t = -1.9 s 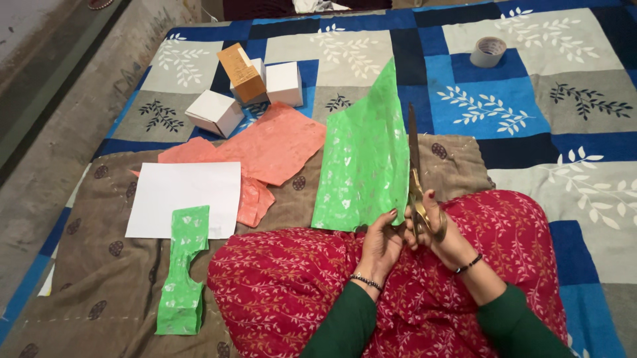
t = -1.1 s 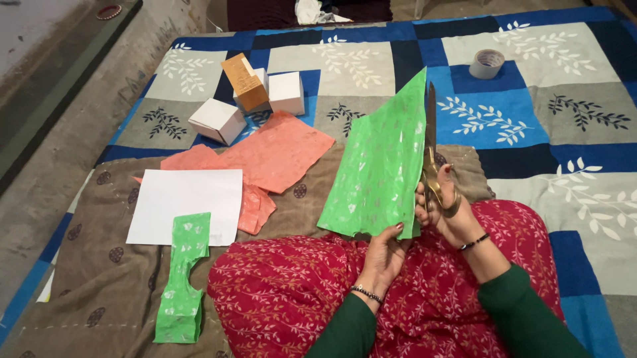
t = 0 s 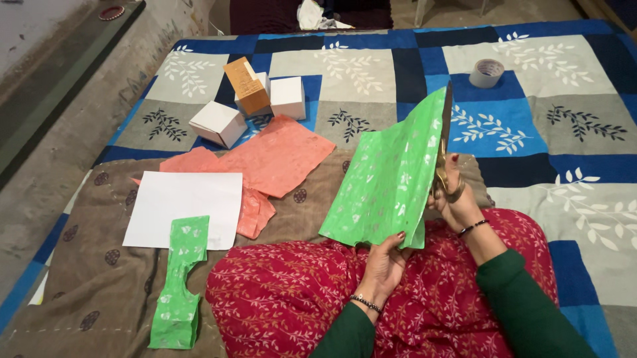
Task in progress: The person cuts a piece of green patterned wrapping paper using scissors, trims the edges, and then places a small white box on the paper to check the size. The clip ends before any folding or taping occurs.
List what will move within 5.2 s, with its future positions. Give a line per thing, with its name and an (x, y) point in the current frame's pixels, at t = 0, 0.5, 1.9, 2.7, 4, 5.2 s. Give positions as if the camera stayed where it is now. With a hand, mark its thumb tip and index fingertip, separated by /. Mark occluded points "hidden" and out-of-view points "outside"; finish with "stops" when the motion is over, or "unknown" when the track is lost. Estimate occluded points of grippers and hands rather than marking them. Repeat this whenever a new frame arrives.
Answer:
large green patterned wrapping paper: (388, 177) (392, 177) (381, 183) (359, 172) (403, 197) (399, 186)
brass-handled scissors: (443, 154) (449, 150) (466, 137) (453, 174) hidden hidden
left hand: (400, 236)/(400, 226) (404, 237)/(404, 229) (377, 215)/(388, 218) (308, 185)/(317, 183) (419, 143)/(426, 127) (342, 146)/(362, 125)
right hand: (456, 158)/(424, 176) (470, 154)/(432, 164) (478, 143)/(458, 164) (437, 187)/(449, 188) (435, 169)/(445, 152) (474, 132)/(475, 126)

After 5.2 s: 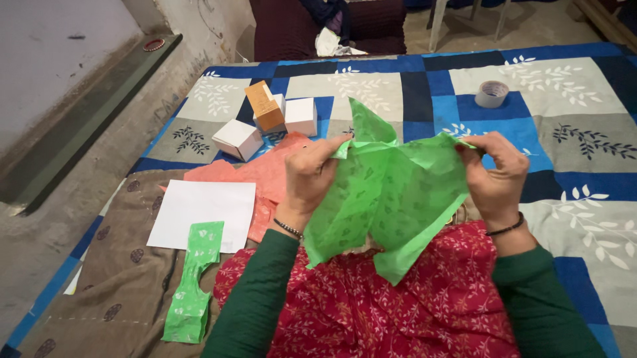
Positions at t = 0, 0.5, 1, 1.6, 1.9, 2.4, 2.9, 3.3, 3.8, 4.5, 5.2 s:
large green patterned wrapping paper: (386, 194) (381, 196) (371, 155) (351, 162) (352, 175) (345, 178) (351, 184) (374, 193) (438, 189) (444, 187) (446, 187)
brass-handled scissors: hidden hidden (455, 211) (446, 195) (450, 195) (454, 190) (446, 239) (437, 254) (485, 242) (486, 239) (491, 237)
left hand: (334, 156)/(350, 138) (326, 154)/(335, 141) (321, 105)/(331, 92) (361, 187)/(366, 179) (362, 180)/(366, 171) (355, 173)/(356, 167) (384, 182)/(385, 176) (413, 217)/(419, 210) (455, 249)/(460, 245) (459, 250)/(466, 247) (462, 251)/(467, 249)
right hand: (459, 145)/(458, 140) (455, 142)/(458, 140) (428, 99)/(427, 95) (441, 223)/(454, 214) (437, 220)/(455, 209) (451, 204)/(458, 207) (480, 258)/(442, 272) (471, 260)/(427, 282) (508, 257)/(462, 270) (501, 262)/(464, 280) (508, 261)/(468, 278)

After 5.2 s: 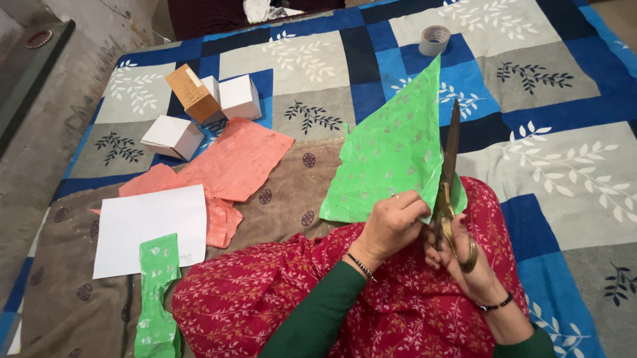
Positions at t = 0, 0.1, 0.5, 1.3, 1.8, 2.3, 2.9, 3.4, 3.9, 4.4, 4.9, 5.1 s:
large green patterned wrapping paper: (394, 154) (394, 155) (392, 156) (387, 159) (382, 157) (377, 158) (378, 166) (376, 166) (380, 169) stops
brass-handled scissors: (445, 195) (446, 195) (444, 195) (436, 194) (433, 178) (428, 177) (431, 173) (429, 171) (433, 158) stops
left hand: (419, 216)/(423, 213) (419, 216)/(423, 213) (419, 216)/(422, 213) (406, 225)/(411, 221) (397, 229)/(402, 227) (393, 230)/(398, 228) (393, 241)/(398, 238) (394, 243)/(398, 242) (393, 248)/(396, 248) stops
right hand: (463, 216)/(430, 239) (462, 214)/(432, 238) (459, 216)/(437, 233) (452, 218)/(425, 229) (450, 197)/(427, 224) (443, 198)/(420, 214) (450, 192)/(422, 216) (443, 190)/(423, 215) (449, 177)/(425, 197) (447, 174)/(423, 195) (441, 177)/(426, 195) (440, 178)/(426, 196)

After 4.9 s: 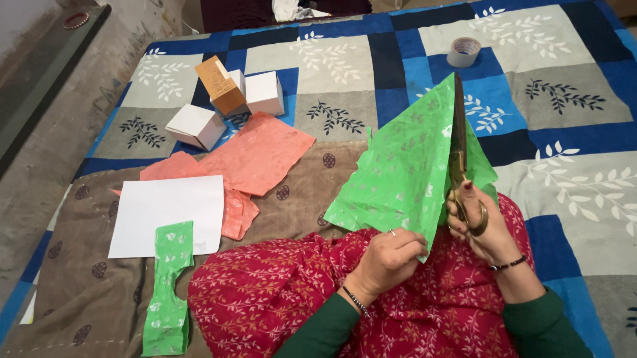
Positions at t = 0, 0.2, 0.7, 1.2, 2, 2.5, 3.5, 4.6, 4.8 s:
large green patterned wrapping paper: (410, 171) (411, 171) (407, 168) (411, 170) (430, 174) (411, 148) (425, 123) (345, 157) (351, 154)
brass-handled scissors: (458, 162) (458, 163) (453, 155) (458, 143) (529, 129) (513, 169) hidden (494, 170) (494, 170)
left hand: (415, 253)/(420, 253) (414, 253)/(420, 253) (387, 231)/(398, 217) (388, 242)/(403, 230) (337, 150)/(337, 142) (366, 55)/(375, 50) (347, 161)/(349, 161) (256, 190)/(228, 172) (324, 190)/(312, 163)
right hand: (470, 183)/(451, 200) (469, 183)/(451, 201) (474, 172)/(443, 195) (475, 162)/(446, 181) (525, 147)/(519, 163) (504, 161)/(514, 147) (502, 129)/(492, 118) (456, 148)/(474, 138) (386, 172)/(391, 147)

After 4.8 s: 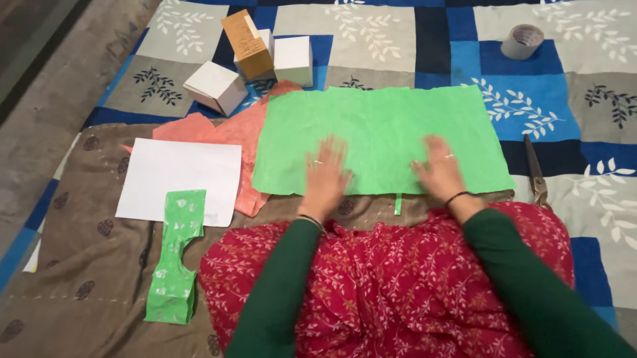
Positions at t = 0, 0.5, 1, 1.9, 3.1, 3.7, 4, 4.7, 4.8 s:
large green patterned wrapping paper: (380, 141) (382, 145) (381, 147) (384, 151) (363, 155) stops
small white box: (294, 61) (294, 61) (294, 61) (294, 61) (294, 61) (294, 61) (298, 62) (404, 150) (401, 152)
left hand: (349, 176)/(340, 146) (327, 197)/(295, 173) (334, 198)/(339, 187) (333, 196)/(336, 194) (327, 164)/(316, 149) (315, 68)/(284, 42) (319, 69)/(288, 43) (375, 197)/(384, 164) (359, 194)/(340, 163)
right hand: (416, 167)/(426, 141) (414, 191)/(439, 170) (400, 207)/(395, 193) (408, 200)/(406, 199) (372, 175)/(370, 161) (370, 154)/(371, 142) (372, 157)/(374, 144) (434, 144)/(436, 148) (429, 147)/(435, 151)

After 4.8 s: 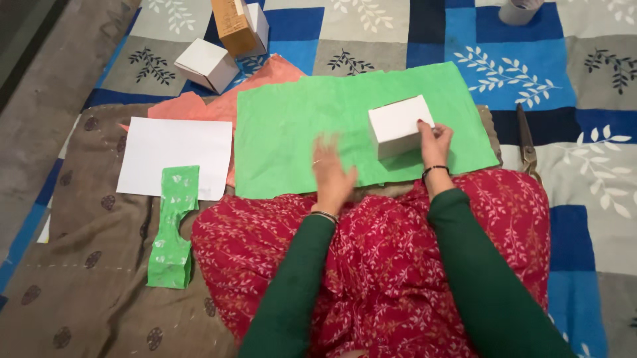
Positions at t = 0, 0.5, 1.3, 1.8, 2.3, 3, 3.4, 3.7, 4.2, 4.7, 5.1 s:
large green patterned wrapping paper: (358, 131) (359, 129) (345, 136) (299, 151) (308, 146) (308, 146) (308, 146) (309, 146) (301, 145) (314, 140) (314, 140)
small white box: (401, 126) (402, 125) (394, 130) (339, 152) (343, 147) (379, 143) (383, 149) (369, 148) (372, 148) (380, 143) (364, 133)
left hand: (353, 167)/(332, 137) (290, 165)/(268, 176) (269, 171)/(262, 162) (254, 163)/(201, 183) (322, 166)/(301, 126) (367, 169)/(338, 139) (371, 185)/(360, 148) (364, 179)/(355, 145) (372, 180)/(360, 144) (364, 172)/(359, 139) (345, 162)/(349, 130)
right hand: (426, 121)/(434, 125) (415, 131)/(436, 140) (396, 151)/(422, 117) (406, 159)/(424, 129) (398, 164)/(399, 130) (405, 153)/(404, 132) (401, 145)/(400, 135) (416, 147)/(436, 137) (398, 151)/(399, 136) (417, 156)/(423, 124) (426, 154)/(454, 133)

